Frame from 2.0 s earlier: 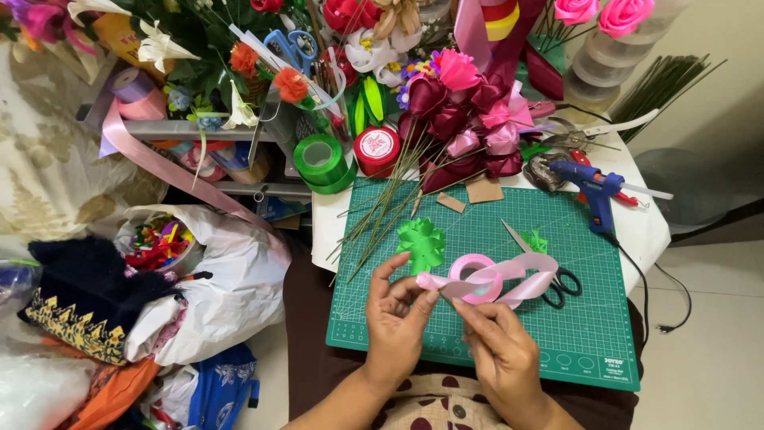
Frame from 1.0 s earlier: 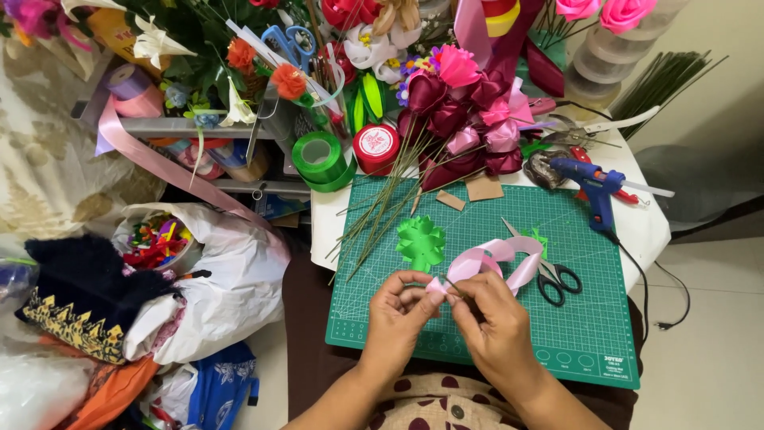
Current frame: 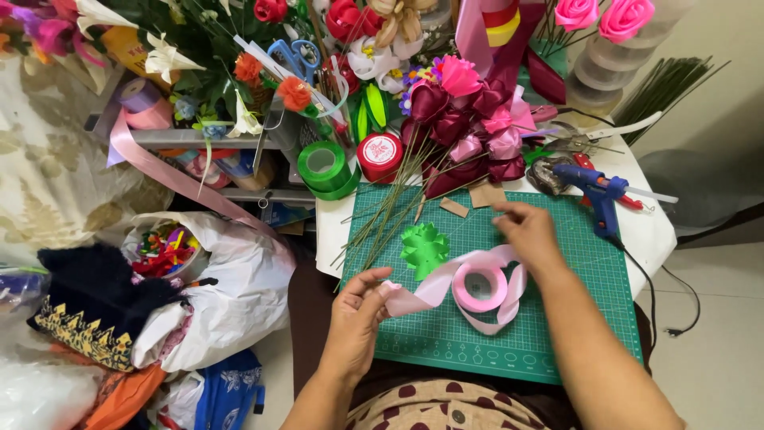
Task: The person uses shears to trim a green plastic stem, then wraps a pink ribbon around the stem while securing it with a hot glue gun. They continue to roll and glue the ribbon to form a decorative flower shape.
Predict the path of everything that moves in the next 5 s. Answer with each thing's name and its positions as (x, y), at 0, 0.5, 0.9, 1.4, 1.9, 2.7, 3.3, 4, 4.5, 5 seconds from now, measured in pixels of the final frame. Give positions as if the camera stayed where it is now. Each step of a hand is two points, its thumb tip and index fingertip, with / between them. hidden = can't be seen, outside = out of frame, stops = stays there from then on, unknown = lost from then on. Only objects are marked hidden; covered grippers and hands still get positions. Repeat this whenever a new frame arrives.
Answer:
pink satin ribbon with its roll: (439, 282) (432, 275) (447, 283) (450, 286) (456, 286) (461, 281) (462, 281) (459, 295) (453, 288) (451, 285)
black-handled scissors: (544, 271) (544, 269) (558, 282) (540, 325) (470, 326) (466, 323) (464, 322) (577, 276) (575, 285) (575, 285)
thin green stem: (504, 291) (525, 288) stops
left hand: (389, 287)/(390, 272) (362, 280)/(364, 268) (402, 282)/(405, 267) (423, 289)/(425, 274) (435, 295)/(439, 278) (446, 300)/(453, 295) (442, 299)/(444, 290) (438, 312)/(429, 295) (428, 305)/(429, 297) (422, 302)/(425, 298)
right hand: (493, 222)/(491, 206) (568, 278)/(566, 271) (571, 308)/(579, 310) (531, 362)/(521, 354) (471, 376)/(492, 340) (468, 368)/(490, 348) (471, 362)/(491, 358) (580, 304)/(594, 301) (554, 260)/(565, 256) (508, 217)/(504, 217)

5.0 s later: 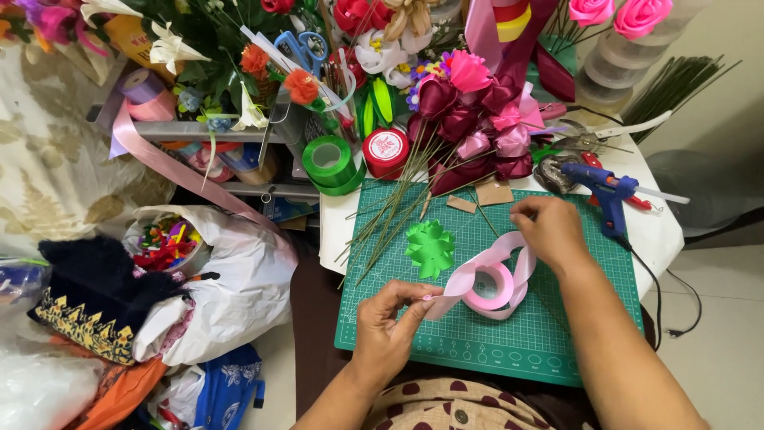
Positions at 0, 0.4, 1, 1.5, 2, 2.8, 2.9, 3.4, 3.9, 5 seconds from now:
thin green stem: (531, 287) (480, 211) (505, 265) (548, 355) (544, 356) (574, 368) (574, 368) (581, 381) stops
right hand: (514, 216)/(511, 215) (490, 220)/(497, 232) (653, 232)/(651, 213) (492, 334)/(480, 312) (487, 332)/(476, 306) (498, 330)/(487, 312) (496, 332)/(488, 312) (495, 339)/(480, 320) (500, 331)/(478, 308) (491, 336)/(478, 322)

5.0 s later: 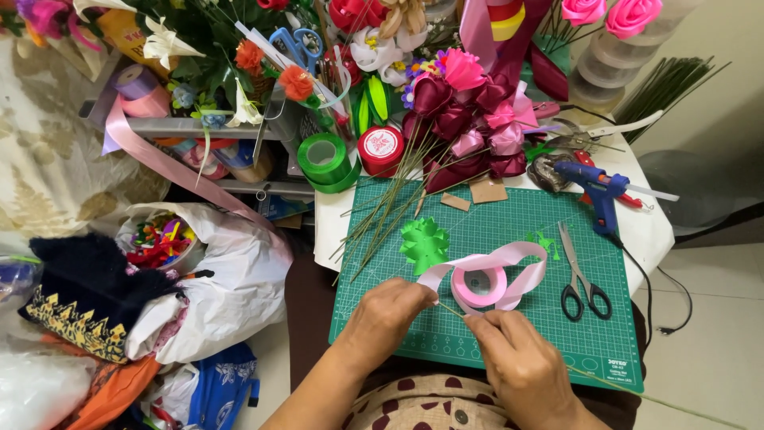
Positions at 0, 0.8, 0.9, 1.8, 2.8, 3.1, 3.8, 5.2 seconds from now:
pink satin ribbon with its roll: (444, 270) (442, 268) (444, 267) (476, 304) (452, 250) (457, 268) (460, 278) (455, 278)
thin green stem: (573, 368) (568, 375) (565, 376) (479, 339) (407, 345) (416, 330) (436, 298) hidden
left hand: (431, 300)/(429, 300) (426, 300)/(433, 300) (431, 300)/(439, 297) (475, 335)/(472, 332) (433, 281)/(437, 275) (445, 289)/(449, 284) (444, 286)/(442, 261) (419, 278)/(430, 264)
right hand: (482, 329)/(470, 315) (476, 329)/(467, 313) (476, 327)/(469, 311) (479, 340)/(485, 335) (448, 264)/(472, 238) (465, 257)/(464, 238) (464, 285)/(448, 271) (635, 238)/(642, 231)

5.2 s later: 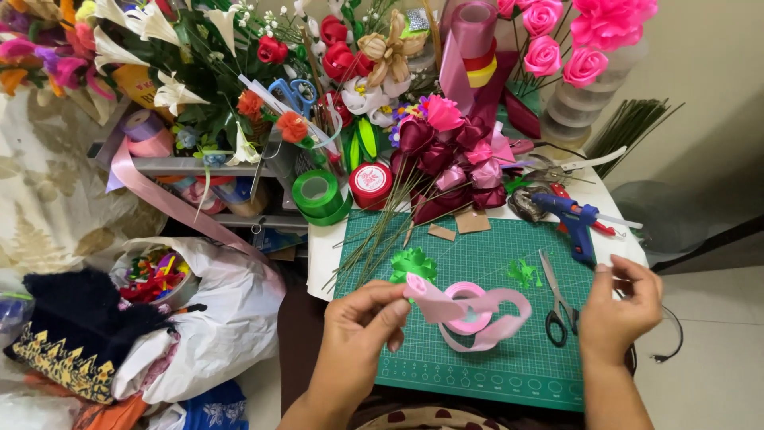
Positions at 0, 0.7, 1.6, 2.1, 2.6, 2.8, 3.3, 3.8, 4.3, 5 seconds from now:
pink satin ribbon with its roll: (439, 305) (445, 267) (452, 269) (455, 268) (455, 268) (454, 270) (448, 267) (452, 262) (470, 272) (479, 277)
thin green stem: hidden (387, 361) (385, 389) (386, 390) (386, 391) (386, 389) (385, 375) (386, 368) (393, 376) (367, 352)
blue hot glue gun: (573, 217) (611, 230) (535, 314) (536, 313) (536, 313) (538, 315) (588, 215) (573, 213) stops
left hand: (405, 305)/(415, 291) (418, 262)/(424, 249) (438, 275)/(445, 262) (440, 278)/(447, 264) (441, 278)/(446, 265) (436, 275)/(444, 261) (423, 268)/(428, 256) (427, 261)/(434, 248) (449, 274)/(457, 263) (464, 283)/(467, 263)
right hand: (608, 265)/(613, 258) (591, 244)/(585, 241) (521, 335)/(540, 314) (522, 334)/(533, 325) (523, 335)/(533, 328) (530, 342)/(555, 313) (576, 225)/(582, 224) (561, 231)/(577, 216) (519, 280)/(527, 239) (475, 282)/(463, 278)

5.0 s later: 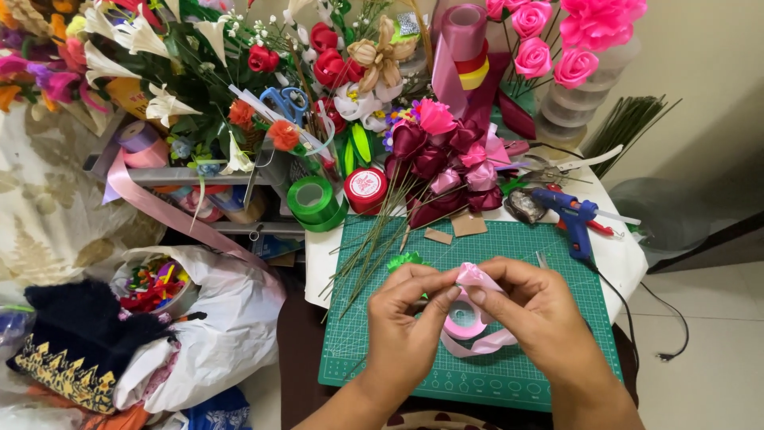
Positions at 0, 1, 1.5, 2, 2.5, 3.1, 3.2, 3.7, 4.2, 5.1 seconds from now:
pink satin ribbon with its roll: (473, 283) (488, 317) (495, 313) (492, 312) (488, 315) (484, 296) (480, 291) (474, 282) (458, 294) (471, 307)
thin green stem: (362, 362) (366, 332) (430, 340) (366, 363) (364, 355) (426, 335) hidden hidden hidden (349, 320)
left hand: (458, 290)/(461, 270) (456, 311)/(464, 306) (486, 329)/(476, 301) (461, 317)/(469, 302) (461, 320)/(464, 308) (468, 315)/(468, 288) (464, 310)/(463, 287) (442, 299)/(443, 279) (441, 309)/(442, 298) (435, 303)/(446, 297)
right hand: (470, 288)/(457, 284) (473, 334)/(468, 313) (483, 322)/(483, 315) (474, 322)/(474, 319) (474, 321)/(475, 317) (472, 294)/(475, 303) (468, 290)/(470, 298) (479, 294)/(495, 248) (462, 291)/(465, 268) (464, 311)/(452, 304)

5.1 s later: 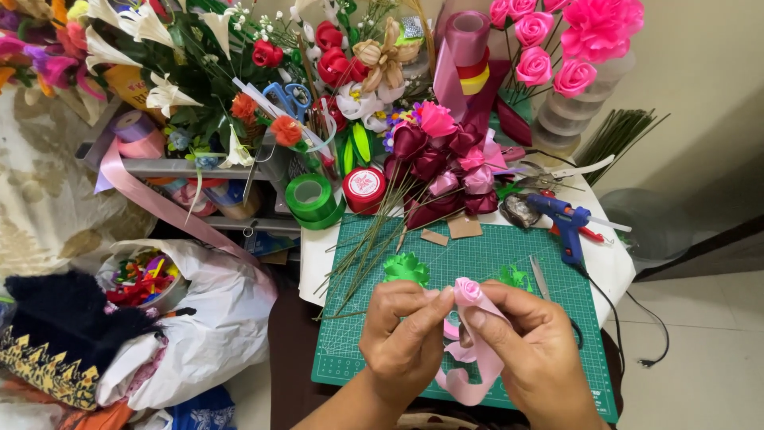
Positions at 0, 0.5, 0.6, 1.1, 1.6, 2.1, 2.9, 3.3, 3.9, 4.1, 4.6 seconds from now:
pink satin ribbon with its roll: (474, 305) (485, 295) (487, 296) (484, 293) (484, 307) (473, 281) (449, 257) (452, 261) (442, 252) stops
thin green stem: (355, 314) (357, 341) (358, 341) (362, 346) hidden hidden (395, 367) (397, 372) (393, 378) stops
blue hot glue gun: (565, 220) (565, 220) (565, 220) (565, 220) (565, 220) (565, 220) (561, 217) (591, 277) (515, 311) stops
left hand: (439, 300)/(452, 293) (458, 307)/(464, 299) (465, 312)/(466, 298) (463, 304)/(464, 281) (461, 317)/(467, 304) (449, 292)/(451, 275) (422, 261)/(421, 248) (427, 261)/(427, 248) stops
right hand: (466, 308)/(453, 302) (471, 301)/(468, 299) (474, 303)/(472, 296) (475, 299)/(464, 299) (472, 308)/(471, 319) (495, 294)/(489, 276) (551, 225)/(558, 229) (576, 289)/(562, 283) (500, 331)/(513, 313) stops

